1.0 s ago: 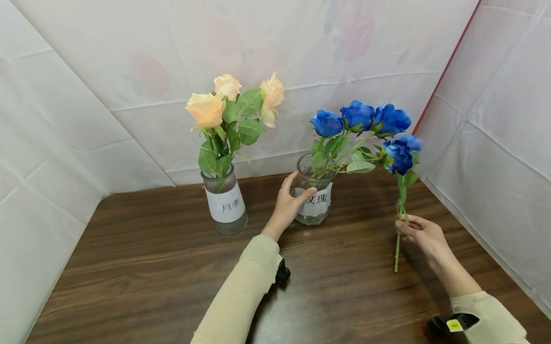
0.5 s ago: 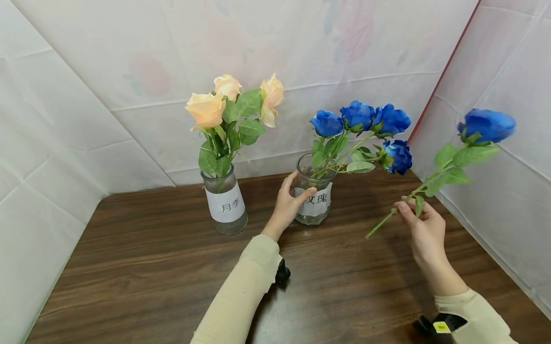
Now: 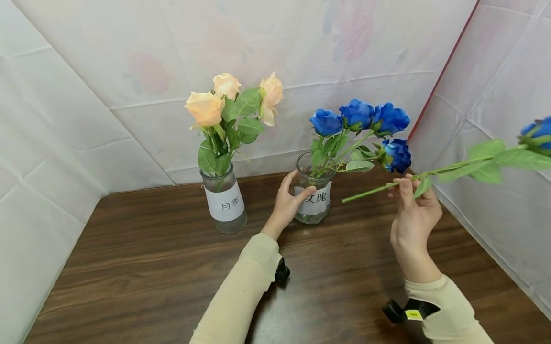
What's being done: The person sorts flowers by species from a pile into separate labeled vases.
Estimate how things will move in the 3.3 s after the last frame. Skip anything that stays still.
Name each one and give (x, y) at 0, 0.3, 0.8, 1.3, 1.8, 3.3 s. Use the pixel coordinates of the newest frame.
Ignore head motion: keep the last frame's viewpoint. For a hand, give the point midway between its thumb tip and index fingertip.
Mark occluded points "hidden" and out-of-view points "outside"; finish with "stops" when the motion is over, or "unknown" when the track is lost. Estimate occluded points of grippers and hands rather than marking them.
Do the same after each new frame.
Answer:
blue rose with long leafy stem: (472, 163) (463, 155) (418, 141) (393, 145) (373, 123) hidden
right hand: (398, 179) (385, 166) (347, 163) (334, 162) (329, 157) unknown

